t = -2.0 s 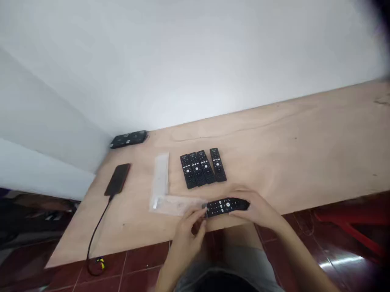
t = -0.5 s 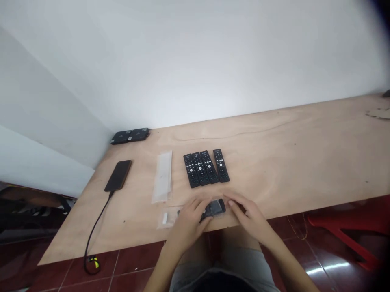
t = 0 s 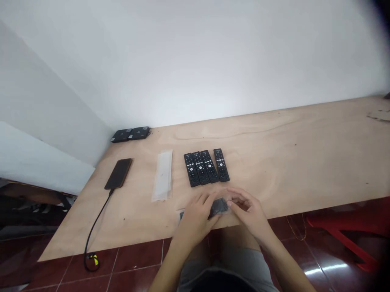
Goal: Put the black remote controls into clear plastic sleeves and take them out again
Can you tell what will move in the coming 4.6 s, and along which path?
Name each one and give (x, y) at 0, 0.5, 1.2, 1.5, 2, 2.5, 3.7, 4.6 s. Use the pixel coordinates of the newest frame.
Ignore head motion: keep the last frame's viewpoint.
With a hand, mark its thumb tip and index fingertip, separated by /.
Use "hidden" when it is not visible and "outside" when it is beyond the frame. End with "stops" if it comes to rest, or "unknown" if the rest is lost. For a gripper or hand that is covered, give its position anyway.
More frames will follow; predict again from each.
black remote control: (204, 209) (211, 209) (213, 206) (209, 205) (186, 198) (182, 170) stops
black remote control: (191, 170) (191, 170) (191, 170) (191, 170) (191, 170) (191, 170) (209, 202) (205, 209)
clear plastic sleeve: (206, 208) (213, 209) (216, 205) (213, 205) (190, 208) (182, 175) stops
left hand: (219, 213)/(221, 194) (219, 217)/(222, 198) (213, 215)/(216, 200) (202, 212)/(208, 202) (191, 195)/(188, 185) (183, 177)/(187, 164) (210, 213)/(218, 203) (202, 210)/(199, 212)
right hand: (228, 201)/(226, 190) (236, 198)/(230, 190) (237, 199)/(231, 196) (238, 206)/(235, 206) (213, 208)/(209, 208) (208, 190)/(201, 180) (220, 221)/(214, 207) (213, 215)/(208, 199)

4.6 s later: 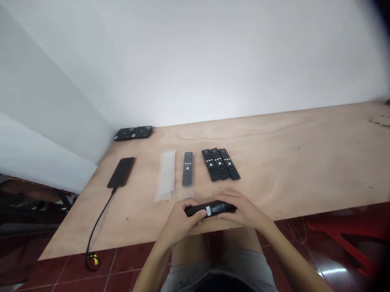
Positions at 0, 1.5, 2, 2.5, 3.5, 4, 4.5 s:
black remote control: (210, 209) (212, 205) (211, 206) (212, 208) (219, 204) (227, 199) (241, 199)
clear plastic sleeve: hidden hidden hidden hidden (168, 174) (170, 188) (183, 205)
left hand: (207, 210)/(203, 212) (190, 218)/(190, 200) (189, 218)/(187, 200) (201, 216)/(204, 203) (170, 203)/(177, 191) (176, 210)/(178, 209) (209, 213)/(213, 212)
right hand: (218, 216)/(213, 199) (220, 213)/(216, 197) (220, 215)/(216, 199) (220, 217)/(215, 201) (225, 202)/(220, 204) (233, 206)/(226, 193) (245, 207)/(240, 192)

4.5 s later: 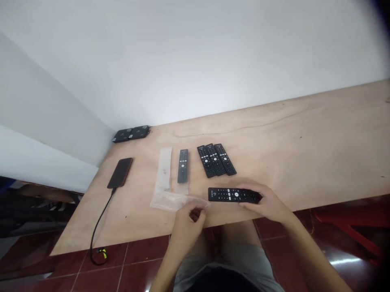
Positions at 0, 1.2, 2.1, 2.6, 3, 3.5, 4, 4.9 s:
black remote control: (235, 195) (232, 201) (212, 205) (196, 210) (196, 210) (206, 208) (230, 204) (192, 189)
black remote control: (206, 161) (206, 161) (206, 161) (206, 161) (206, 161) (206, 161) (206, 161) (201, 156)
clear plastic sleeve: (177, 203) (181, 207) (183, 217) (190, 213) (200, 209) (210, 207) (235, 208) (195, 196)
left hand: (203, 210)/(208, 208) (210, 215)/(214, 201) (212, 217)/(215, 193) (207, 214)/(215, 194) (214, 211)/(217, 192) (215, 217)/(217, 199) (187, 197)/(190, 188) (201, 216)/(199, 193)
right hand: (240, 203)/(234, 188) (237, 208)/(229, 195) (222, 212)/(214, 190) (226, 196)/(217, 188) (225, 196)/(220, 190) (225, 201)/(216, 191) (242, 208)/(236, 195) (203, 178)/(198, 172)

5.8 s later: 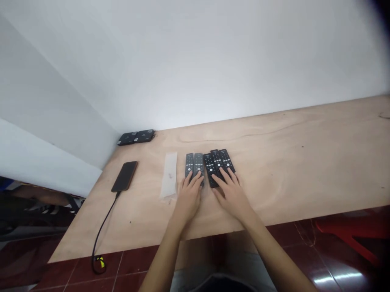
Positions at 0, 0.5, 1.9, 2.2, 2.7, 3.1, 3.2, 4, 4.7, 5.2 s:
black remote control: (211, 170) (208, 169) (228, 218) (220, 216) (213, 214) (214, 217) (214, 216) (217, 214) (216, 215) (217, 212)
left hand: (199, 186)/(205, 177) (207, 197)/(203, 183) (205, 220)/(215, 210) (206, 221)/(209, 214) (205, 212)/(203, 216) (205, 215)/(204, 212) (203, 215)/(205, 209) (191, 227)/(190, 210) (203, 224)/(204, 209) (208, 221)/(210, 205)
right hand: (215, 189)/(212, 176) (217, 187)/(209, 176) (250, 239)/(241, 229) (243, 218)/(229, 210) (221, 220)/(216, 202) (223, 224)/(216, 206) (223, 225)/(216, 206) (223, 224)/(217, 207) (223, 224)/(216, 210) (224, 220)/(216, 202)

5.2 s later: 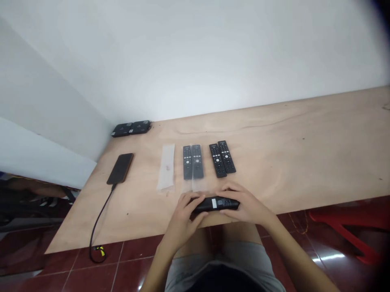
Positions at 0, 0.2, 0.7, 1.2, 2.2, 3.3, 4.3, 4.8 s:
black remote control: (214, 204) (216, 200) (223, 197) (234, 204) (231, 204) (225, 209) (214, 208) (212, 206)
clear plastic sleeve: hidden hidden (166, 170) (180, 195) (184, 196) (177, 213) (184, 213) (187, 210)
left hand: (206, 213)/(207, 197) (185, 201)/(189, 191) (165, 193)/(167, 193) (204, 206)/(208, 203) (208, 208)/(211, 204) (207, 220)/(206, 196) (216, 216)/(218, 201) (208, 213)/(212, 199)
right hand: (222, 211)/(214, 194) (222, 206)/(216, 195) (227, 204)/(224, 187) (239, 212)/(232, 197) (236, 213)/(227, 197) (231, 219)/(219, 203) (221, 216)/(211, 203) (219, 212)/(212, 193)

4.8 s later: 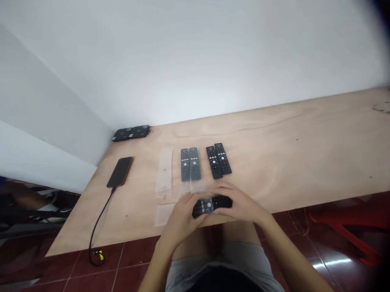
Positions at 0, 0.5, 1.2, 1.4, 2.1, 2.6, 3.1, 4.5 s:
black remote control: (208, 206) (198, 209) (200, 208) (206, 208) (226, 209) (232, 203) (211, 172) (202, 160)
clear plastic sleeve: (185, 211) (193, 211) (202, 208) (209, 207) (228, 210) (237, 204) (214, 176) (203, 166)
left hand: (205, 213)/(209, 199) (210, 212)/(211, 206) (215, 208)/(219, 193) (219, 215)/(218, 202) (220, 209)/(221, 202) (197, 194)/(200, 189) (195, 195)/(198, 193) (198, 199)/(202, 188)
right hand: (215, 212)/(208, 194) (228, 200)/(217, 189) (229, 193)/(221, 189) (234, 195)/(226, 193) (237, 218)/(224, 203) (242, 211)/(238, 201) (213, 180)/(214, 175) (207, 192)/(199, 181)

